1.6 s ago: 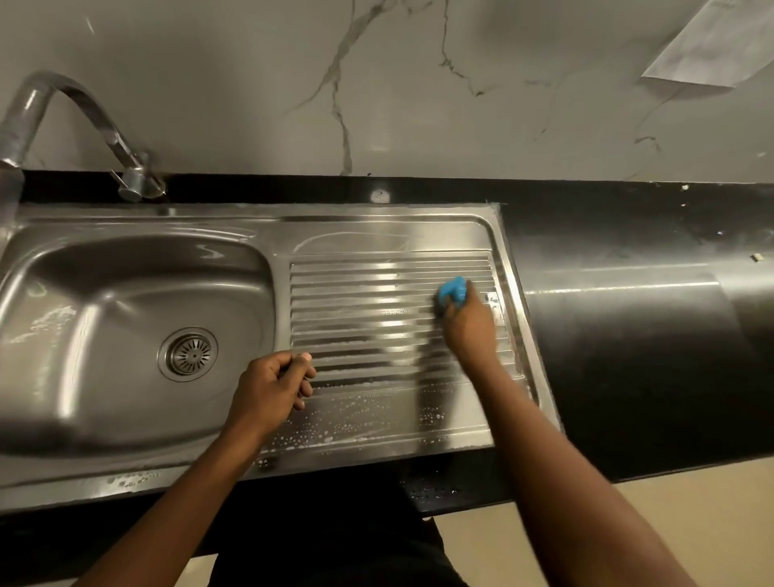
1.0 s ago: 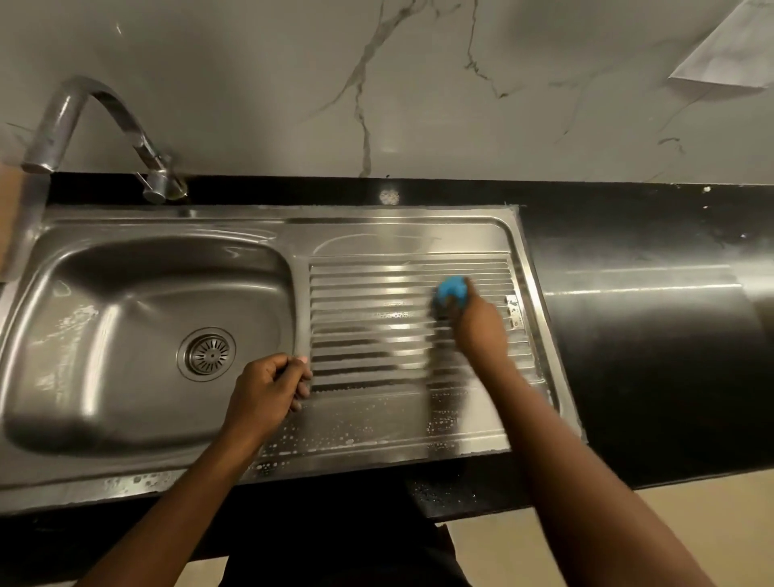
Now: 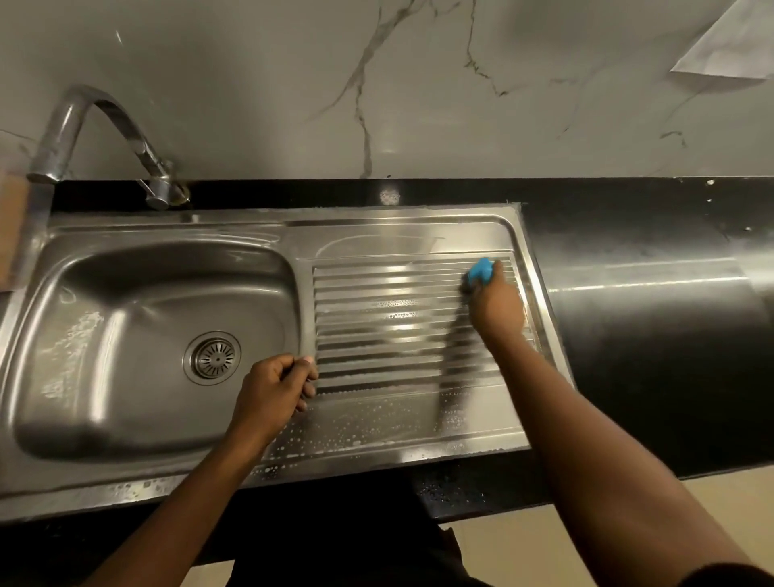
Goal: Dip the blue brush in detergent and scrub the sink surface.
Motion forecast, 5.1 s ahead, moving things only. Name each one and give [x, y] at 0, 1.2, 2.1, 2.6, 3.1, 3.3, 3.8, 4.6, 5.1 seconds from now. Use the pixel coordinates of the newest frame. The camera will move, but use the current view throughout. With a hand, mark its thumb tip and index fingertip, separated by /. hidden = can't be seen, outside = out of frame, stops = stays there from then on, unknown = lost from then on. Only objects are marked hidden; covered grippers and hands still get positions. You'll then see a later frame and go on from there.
blue scrub brush: [481, 272] [387, 287] [351, 274] [512, 261] [347, 266] [453, 257] [333, 257] [358, 251] [435, 249]
left hand: [309, 358]/[317, 379] [331, 352]/[338, 375] [361, 351]/[368, 374] [350, 360]/[357, 383] [330, 346]/[339, 369] [335, 337]/[344, 358] [321, 344]/[329, 368] [314, 346]/[322, 368] [328, 338]/[334, 360]
right hand: [484, 280]/[504, 260] [387, 289]/[396, 278] [355, 287]/[367, 256] [510, 270]/[519, 256] [350, 278]/[360, 251] [452, 266]/[460, 260] [333, 272]/[349, 248] [358, 261]/[374, 237] [431, 255]/[442, 242]

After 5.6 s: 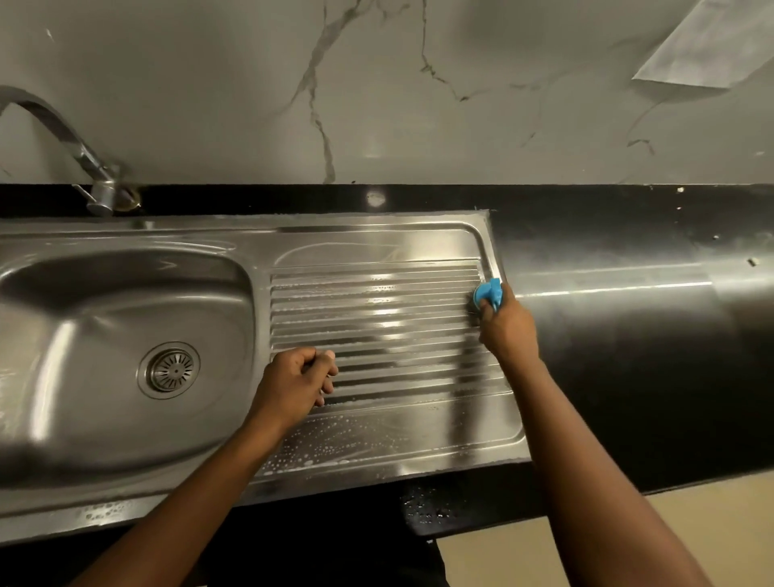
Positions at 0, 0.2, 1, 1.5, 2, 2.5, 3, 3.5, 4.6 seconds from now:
blue scrub brush: [489, 294] [486, 284] [476, 246] [330, 255] [459, 249] [365, 240] [347, 227] [437, 227] [441, 250]
left hand: [331, 350]/[335, 375] [341, 347]/[345, 371] [336, 339]/[343, 360] [323, 336]/[331, 357] [311, 342]/[318, 363] [298, 338]/[306, 358] [283, 342]/[291, 362] [277, 345]/[287, 366] [285, 347]/[295, 369]
right hand: [485, 301]/[493, 286] [485, 291]/[497, 273] [471, 250]/[481, 239] [328, 265]/[341, 239] [454, 255]/[468, 243] [360, 242]/[370, 242] [343, 235]/[353, 233] [430, 232]/[438, 237] [436, 255]/[448, 248]

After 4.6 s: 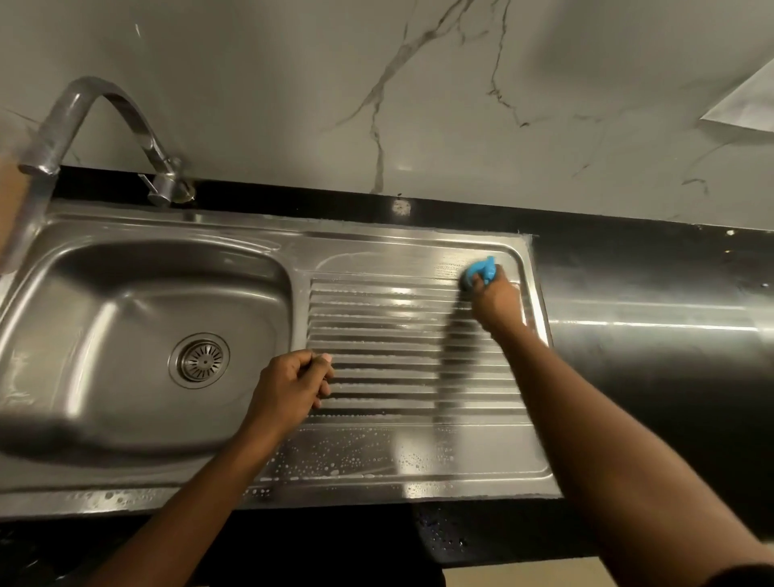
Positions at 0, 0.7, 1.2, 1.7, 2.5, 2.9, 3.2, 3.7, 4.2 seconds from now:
blue scrub brush: [483, 271] [349, 246] [320, 238] [435, 255] [434, 244] [322, 237] [299, 278] [295, 313] [283, 382]
left hand: [326, 355]/[333, 378] [311, 351]/[317, 375] [280, 345]/[286, 369] [278, 338]/[282, 364] [255, 337]/[258, 360] [240, 339]/[247, 361] [231, 353]/[237, 376] [243, 355]/[248, 378] [199, 398]/[207, 422]
right hand: [477, 276]/[489, 269] [349, 254]/[360, 248] [317, 245]/[333, 234] [431, 259]/[447, 250] [427, 258]/[439, 255] [316, 240]/[335, 228] [296, 281]/[314, 258] [291, 317]/[311, 290] [278, 392]/[295, 358]

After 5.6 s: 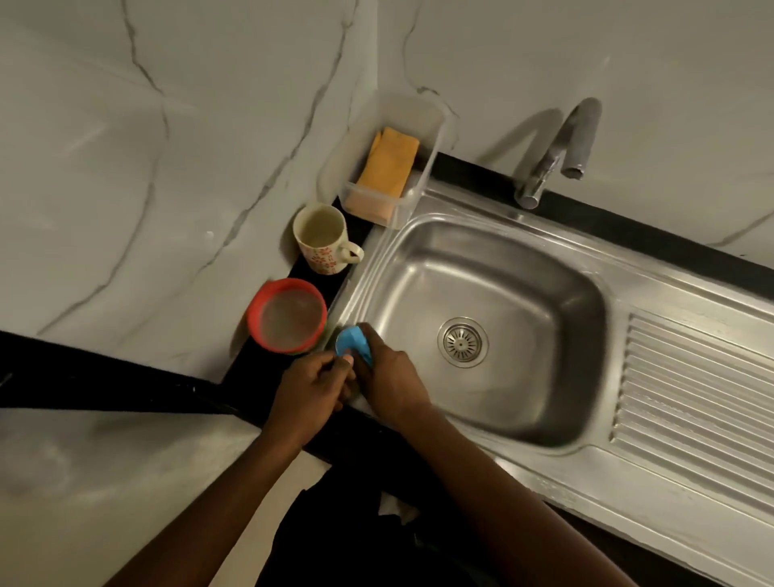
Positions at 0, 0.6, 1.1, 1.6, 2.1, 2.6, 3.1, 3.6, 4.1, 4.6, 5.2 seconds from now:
blue scrub brush: [354, 345] [365, 291] [358, 292] [353, 316] [389, 246] [385, 264] [380, 306] [302, 312] [294, 309] [495, 283] [517, 237]
left hand: [346, 357]/[352, 381] [337, 359]/[338, 384] [340, 360]/[343, 387] [341, 350]/[342, 376] [347, 348]/[350, 372] [365, 307]/[367, 332] [365, 258]/[370, 281] [297, 224]/[305, 248] [299, 232]/[309, 255] [416, 251]/[417, 272] [466, 289]/[472, 307]
right hand: [348, 353]/[357, 324] [359, 290]/[368, 283] [354, 297]/[364, 292] [346, 320]/[358, 304] [383, 247]/[391, 246] [380, 263]/[389, 257] [372, 310]/[379, 295] [301, 322]/[306, 284] [283, 315]/[288, 293] [487, 285]/[510, 266] [511, 245]/[538, 225]

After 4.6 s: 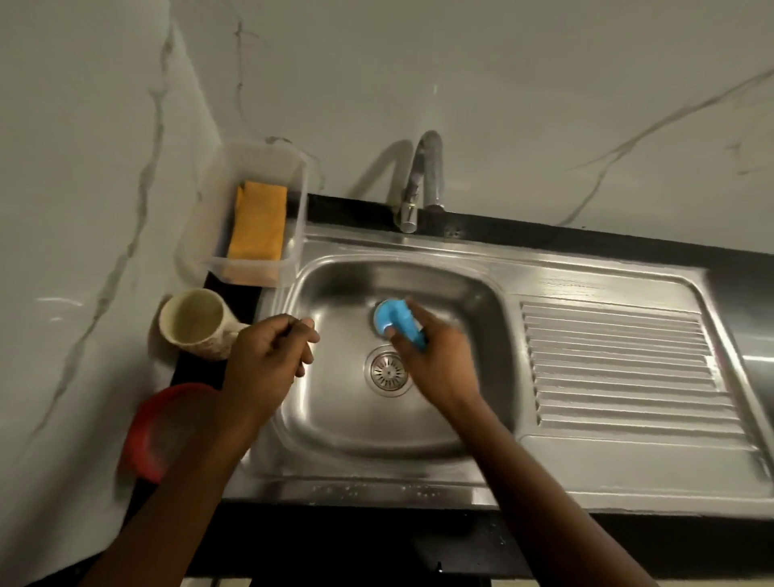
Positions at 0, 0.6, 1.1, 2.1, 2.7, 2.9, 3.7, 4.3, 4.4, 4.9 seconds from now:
blue scrub brush: [399, 321] [407, 262] [479, 257] [502, 262] [469, 254] [397, 248] [336, 240] [325, 235] [334, 236] [304, 233]
clear plastic container with yellow cloth: [256, 215] [256, 215] [256, 215] [256, 215] [256, 215] [256, 215] [256, 215] [258, 210] [260, 210] [242, 193]
left hand: [309, 318]/[316, 341] [372, 338]/[383, 357] [364, 336]/[377, 355] [400, 349]/[409, 369] [362, 352]/[373, 373] [356, 341]/[366, 360] [295, 279]/[292, 270] [272, 283]/[278, 280] [273, 285]/[279, 283] [259, 263]/[265, 267]
right hand: [392, 326]/[407, 299] [404, 271]/[422, 246] [472, 262]/[481, 258] [498, 269]/[505, 266] [460, 256]/[466, 251] [392, 253]/[406, 233] [333, 246]/[349, 224] [322, 243]/[334, 223] [331, 243]/[343, 223] [299, 240]/[314, 216]

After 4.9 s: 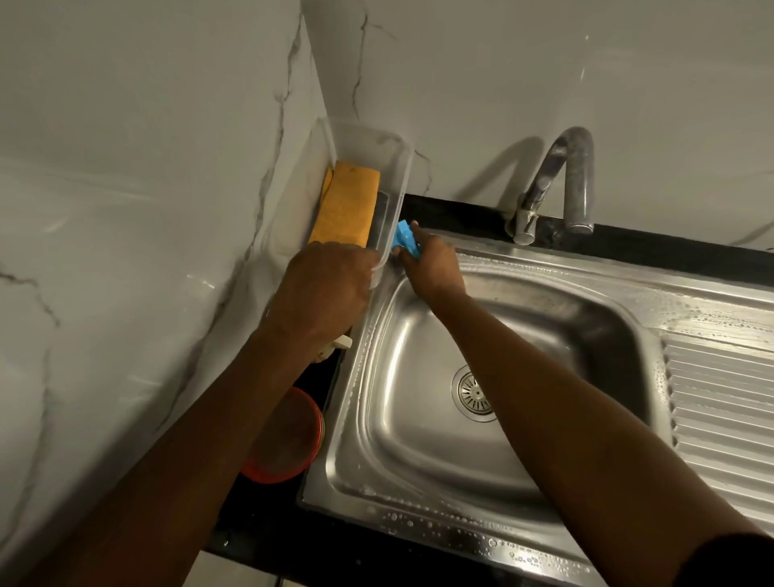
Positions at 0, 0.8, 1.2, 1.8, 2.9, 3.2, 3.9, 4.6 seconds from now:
blue scrub brush: [405, 238] [407, 272] [410, 273] [417, 299] [418, 311] [396, 409] [413, 315] [403, 352]
clear plastic container with yellow cloth: [350, 197] [350, 204] [354, 219] [359, 222] stops
left hand: [362, 275]/[367, 279] [366, 269]/[366, 277] [367, 281]/[370, 283] [372, 289]/[373, 262] [372, 380]/[372, 366] [370, 389]/[369, 373] [385, 406]/[386, 395] [371, 418]/[370, 407]
right hand: [400, 247]/[417, 221] [408, 277]/[421, 250] [409, 279]/[423, 254] [408, 295]/[406, 308] [413, 301]/[409, 317] [390, 396]/[394, 416] [410, 307]/[414, 324] [398, 344]/[403, 360]

